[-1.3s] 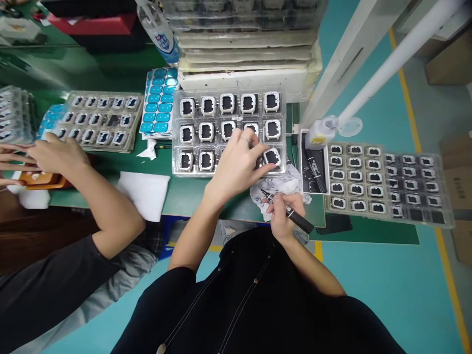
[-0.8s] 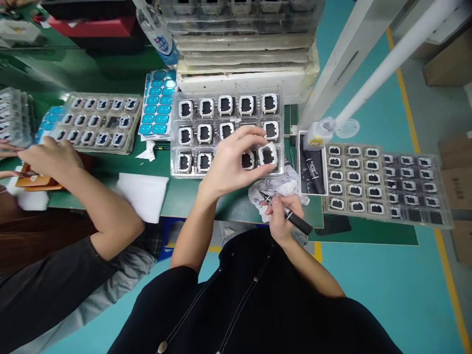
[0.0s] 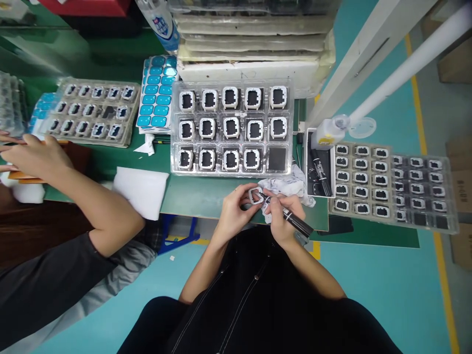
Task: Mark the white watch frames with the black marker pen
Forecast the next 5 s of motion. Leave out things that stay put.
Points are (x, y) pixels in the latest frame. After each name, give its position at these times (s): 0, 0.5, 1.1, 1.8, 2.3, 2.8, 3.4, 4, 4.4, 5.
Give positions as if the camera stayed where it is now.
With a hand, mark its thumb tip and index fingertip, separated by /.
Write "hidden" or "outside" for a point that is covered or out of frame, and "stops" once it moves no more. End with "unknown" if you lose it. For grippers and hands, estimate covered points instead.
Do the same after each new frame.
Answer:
black marker pen: (291, 217) (285, 217) (284, 216) (283, 219) (278, 222) (284, 219) (280, 215) (292, 217) stops
white watch frame: (256, 196) (256, 196) (257, 197) (257, 198) (256, 197) (256, 196) (255, 197) (256, 197) (269, 181) (276, 160)
left hand: (261, 204)/(258, 186) (260, 203)/(258, 187) (260, 202)/(259, 187) (259, 202)/(261, 188) (257, 203)/(259, 189) (259, 203)/(258, 188) (260, 205)/(258, 189) (263, 207)/(257, 189) (277, 193)/(272, 170) (208, 135)/(196, 120)
right hand: (272, 199)/(275, 206) (266, 198)/(267, 206) (266, 196)/(265, 203) (266, 198)/(263, 203) (263, 199)/(260, 205) (264, 199)/(262, 205) (263, 197)/(262, 204) (273, 198)/(275, 206) (279, 195)/(280, 205) (277, 196)/(281, 203)

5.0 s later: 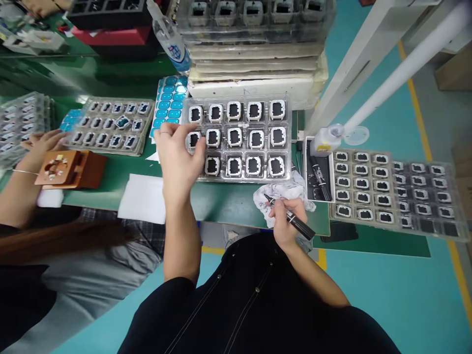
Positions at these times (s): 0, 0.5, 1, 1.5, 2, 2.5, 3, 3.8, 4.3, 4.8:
black marker pen: (293, 219) (292, 220) (291, 219) (294, 220) (293, 222) (290, 221) (285, 221) (283, 221) (280, 226) (285, 221)
white watch frame: (193, 141) (193, 140) (181, 143) (232, 197) (254, 200) stops
left hand: (213, 145)/(203, 131) (205, 152)/(189, 134) (197, 138)/(176, 134) (246, 208)/(233, 183) (264, 209)/(257, 193) (263, 209)/(259, 193) stops
right hand: (277, 201)/(281, 208) (276, 201)/(279, 208) (276, 201)/(280, 208) (276, 202)/(280, 208) (276, 202)/(280, 211) (272, 204)/(275, 212) (267, 202)/(267, 208) stops

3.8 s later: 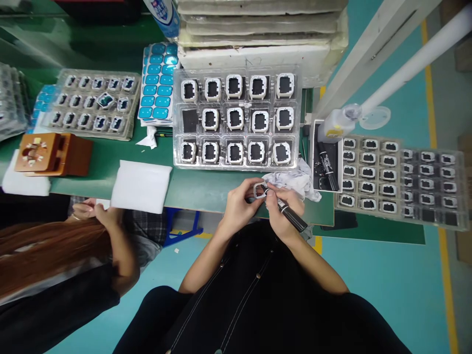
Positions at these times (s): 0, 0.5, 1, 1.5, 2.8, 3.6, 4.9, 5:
black marker pen: (288, 211) (285, 217) (290, 212) (287, 216) (301, 210) (300, 210) (288, 212) (288, 212)
white watch frame: (260, 191) (260, 192) (260, 192) (259, 191) (248, 197) hidden (188, 121) (188, 121)
white watch frame: (210, 119) (210, 119) (210, 119) (210, 119) (210, 119) (210, 119) (257, 191) (258, 191)
left hand: (264, 197)/(263, 182) (263, 197)/(263, 184) (264, 196)/(263, 184) (265, 197)/(262, 184) (259, 205)/(248, 179) (219, 128)/(210, 112) (266, 198)/(260, 183) (265, 198)/(260, 183)
right hand: (269, 191)/(268, 195) (268, 194)/(265, 199) (270, 192)/(268, 198) (268, 195)/(267, 201) (285, 191)/(287, 199) (282, 190)/(286, 196) (269, 194)/(270, 199) (269, 194)/(270, 199)

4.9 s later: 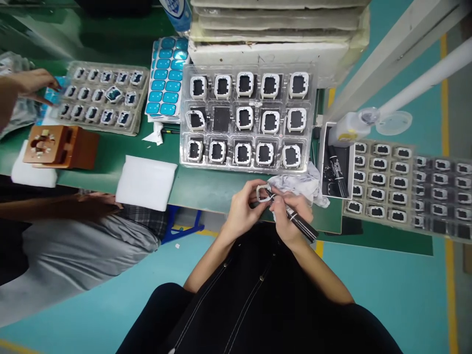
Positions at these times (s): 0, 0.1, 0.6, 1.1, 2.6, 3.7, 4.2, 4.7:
black marker pen: (295, 217) (295, 217) (294, 220) (292, 227) (296, 221) (294, 222) stops

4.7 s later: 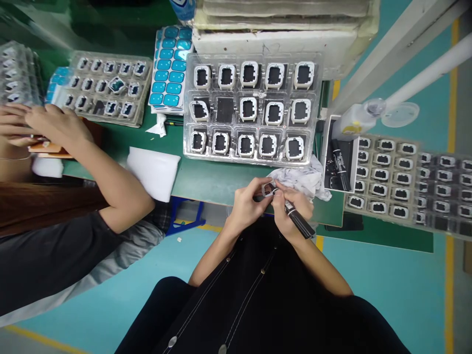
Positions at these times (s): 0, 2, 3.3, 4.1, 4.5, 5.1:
black marker pen: (294, 214) (310, 217) (300, 211) (301, 212) (300, 211) (297, 210)
white watch frame: (268, 189) (266, 189) hidden (222, 110) stops
white watch frame: (249, 108) (249, 108) (249, 108) (264, 187) (268, 186) (268, 187)
left hand: (273, 194)/(272, 182) (278, 203)/(265, 180) (247, 122)/(250, 102) (278, 197)/(266, 177) (274, 192)/(271, 177) (271, 192)/(272, 179)
right hand: (277, 191)/(275, 196) (298, 195)/(303, 194) (282, 190)/(281, 187) (284, 191)/(291, 189) (278, 191)/(281, 194) (276, 189)/(277, 190)

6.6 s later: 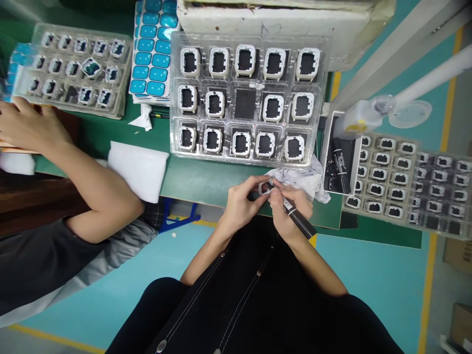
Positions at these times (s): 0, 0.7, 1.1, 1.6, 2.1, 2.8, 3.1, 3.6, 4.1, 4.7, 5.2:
black marker pen: (294, 213) (296, 213) (300, 219) (306, 220) (308, 221) (306, 219) (306, 218) (307, 219) (308, 220) (304, 216) (297, 215)
white watch frame: (265, 187) (266, 186) (264, 187) (260, 188) (255, 190) (249, 96) (245, 101) stops
white watch frame: (273, 107) (273, 107) (273, 107) (273, 107) (273, 107) (273, 107) (273, 107) (276, 106) (249, 141) (261, 184) (265, 188)
left hand: (270, 193)/(271, 180) (273, 195)/(270, 178) (275, 198)/(267, 177) (273, 201)/(264, 177) (269, 208)/(259, 178) (255, 113)/(257, 79) (260, 115)/(260, 77) (276, 111)/(283, 101) (272, 149)/(256, 121) (274, 197)/(263, 174) (272, 197)/(268, 179)
right hand: (273, 190)/(275, 192) (274, 189)/(275, 194) (276, 196)/(281, 199) (287, 196)/(294, 199) (291, 198)/(298, 201) (289, 197)/(294, 201) (289, 196)/(293, 200) (290, 196)/(294, 201) (290, 197)/(296, 201) (284, 195)/(290, 198) (276, 193)/(278, 196)

